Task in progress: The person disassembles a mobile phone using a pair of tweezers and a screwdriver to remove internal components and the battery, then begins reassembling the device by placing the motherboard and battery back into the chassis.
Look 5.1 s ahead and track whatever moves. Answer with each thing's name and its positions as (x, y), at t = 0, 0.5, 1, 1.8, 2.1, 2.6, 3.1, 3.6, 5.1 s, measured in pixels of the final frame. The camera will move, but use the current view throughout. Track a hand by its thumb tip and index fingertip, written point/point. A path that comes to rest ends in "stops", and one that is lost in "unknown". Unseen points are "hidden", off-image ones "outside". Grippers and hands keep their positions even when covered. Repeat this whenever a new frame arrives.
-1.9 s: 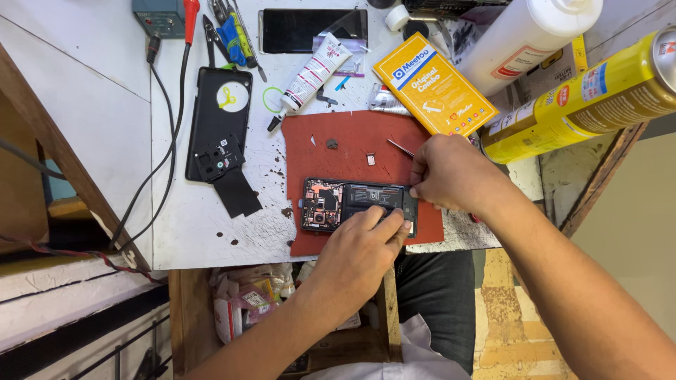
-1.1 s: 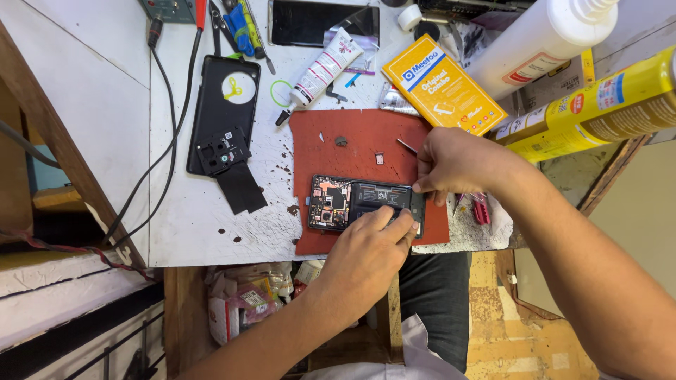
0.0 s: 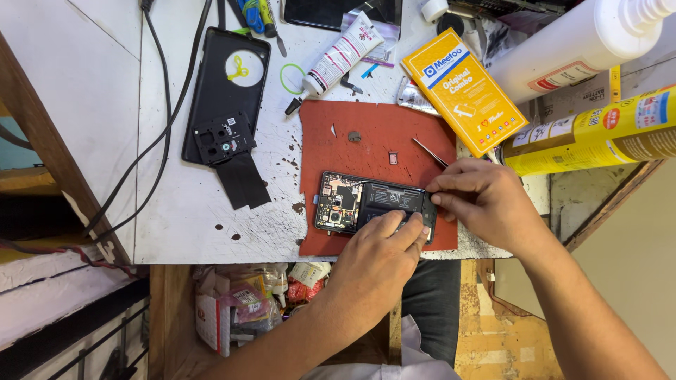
metal tweezers: (441, 161) (441, 161) (441, 161) (441, 161) (441, 161) (441, 161) (441, 161) (441, 161) (506, 209)
small black phone speaker module: (430, 212) (434, 214) (441, 214) (463, 221) (445, 214) (440, 225) stops
left hand: (414, 255)/(420, 231) (412, 251)/(421, 226) (409, 253)/(420, 220) (412, 253)/(427, 213) (414, 251)/(426, 208) (413, 250)/(422, 210) (412, 249)/(422, 211) (410, 249)/(422, 204) (413, 241)/(420, 202)
right hand: (439, 201)/(432, 190) (438, 198)/(440, 198) (444, 205)/(441, 196) (485, 200)/(477, 194) (460, 197)/(448, 181) (434, 200)/(427, 188) (428, 195)/(426, 187) (430, 200)/(431, 188) (460, 207)/(487, 208)

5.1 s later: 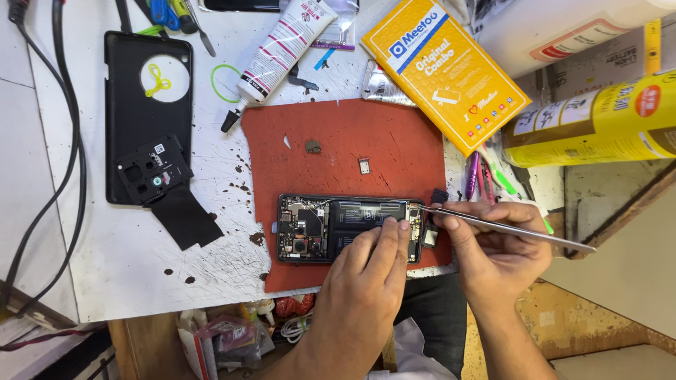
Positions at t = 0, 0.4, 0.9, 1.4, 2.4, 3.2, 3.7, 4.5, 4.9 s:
metal tweezers: (507, 228) (493, 212) (486, 204) (488, 197) (487, 210) (484, 204) (485, 203) (484, 206) (482, 208)
right hand: (453, 217)/(485, 218) (448, 214)/(481, 207) (448, 212)/(477, 209) (449, 212)/(481, 210) (445, 227)/(475, 227) (444, 219)/(477, 218) (445, 220)/(477, 220) (443, 223)/(476, 224) (440, 223)/(474, 225)

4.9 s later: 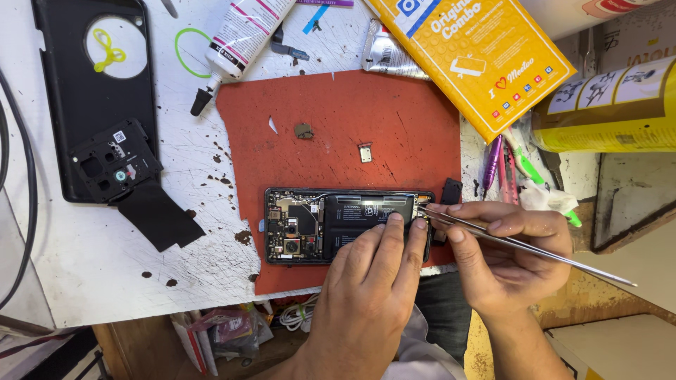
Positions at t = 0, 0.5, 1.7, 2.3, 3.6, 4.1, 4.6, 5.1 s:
metal tweezers: (527, 247) (522, 252) (527, 243) (523, 244) (520, 230) stops
left hand: (406, 273)/(415, 221) (406, 270)/(415, 220) (405, 271)/(414, 220) (404, 267)/(410, 218) (404, 266)/(409, 204) stops
right hand: (456, 223)/(498, 228) (453, 226)/(496, 225) (458, 227)/(496, 229) (453, 225)/(494, 226) (455, 210)/(493, 214) stops

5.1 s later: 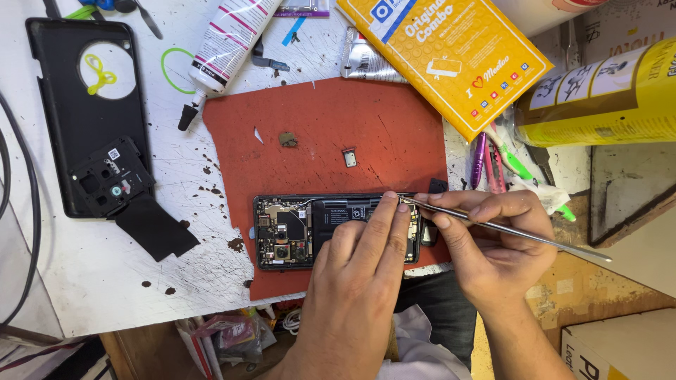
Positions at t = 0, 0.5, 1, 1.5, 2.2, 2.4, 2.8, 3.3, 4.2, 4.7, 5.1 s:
metal tweezers: (505, 229) (509, 223) (510, 222) (509, 226) (496, 242) (497, 237) (502, 239) (504, 243) (490, 260) (478, 277) (463, 282)
right hand: (442, 214)/(478, 217) (447, 210)/(487, 202) (446, 209)/(484, 208) (445, 211)/(482, 211) (434, 221)/(467, 225) (436, 218)/(472, 225) (441, 217)/(476, 225) (443, 218)/(477, 226) (434, 232)/(473, 233) (425, 234)/(456, 241) (416, 230)/(452, 248)

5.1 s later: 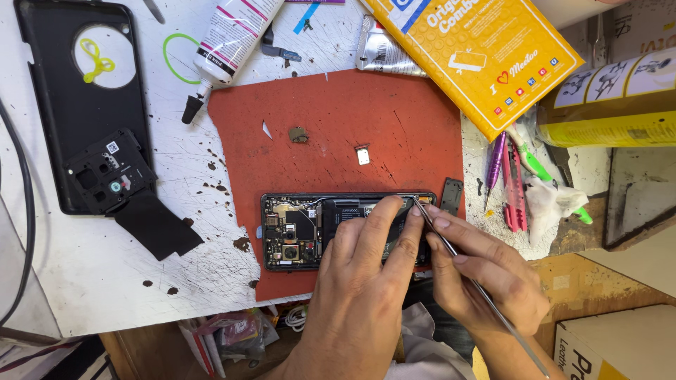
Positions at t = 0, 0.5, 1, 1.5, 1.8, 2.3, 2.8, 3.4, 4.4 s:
metal tweezers: (481, 288) (480, 289) (518, 264) (520, 259) (522, 255) (521, 261) (525, 257) (525, 258) (528, 253)
right hand: (431, 231)/(470, 252) (434, 236)/(473, 257) (455, 222)/(501, 232) (454, 222)/(497, 229) (458, 221)/(497, 229) (459, 225)/(503, 231) (460, 224)/(500, 230) (461, 222)/(500, 231) (464, 219)/(505, 230)

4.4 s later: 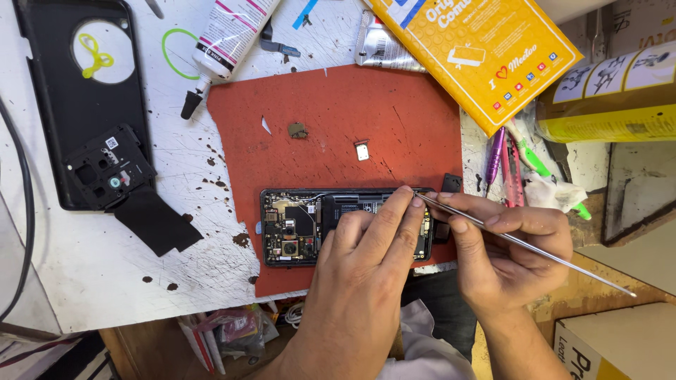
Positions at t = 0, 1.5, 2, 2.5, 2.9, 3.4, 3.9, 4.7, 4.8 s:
metal tweezers: (524, 244) (480, 201) (476, 194) (477, 200) (478, 207) (462, 143) (442, 138) (456, 157) (457, 155)
small black phone speaker module: (448, 201) (436, 240) (430, 238) (428, 236) (426, 243) (427, 237) (426, 232) (427, 238) (428, 238)
yellow Meetoo box: (469, 26) (469, 26) (469, 26) (469, 26) (469, 26) (479, 8) outside (467, 2) outside
left hand: (399, 262)/(413, 201) (411, 267)/(406, 172) (408, 270)/(404, 172) (409, 272)/(418, 194) (398, 272)/(427, 224) (396, 270)/(432, 229) (396, 275)/(430, 227) (396, 274)/(435, 229) (410, 269)/(434, 231)
right hand: (461, 213)/(501, 222) (439, 234)/(446, 198) (435, 231)/(437, 198) (429, 230)/(434, 188) (441, 218)/(434, 201) (436, 196)/(445, 183) (423, 192)/(450, 188) (434, 209)/(443, 193) (430, 207)/(446, 193)

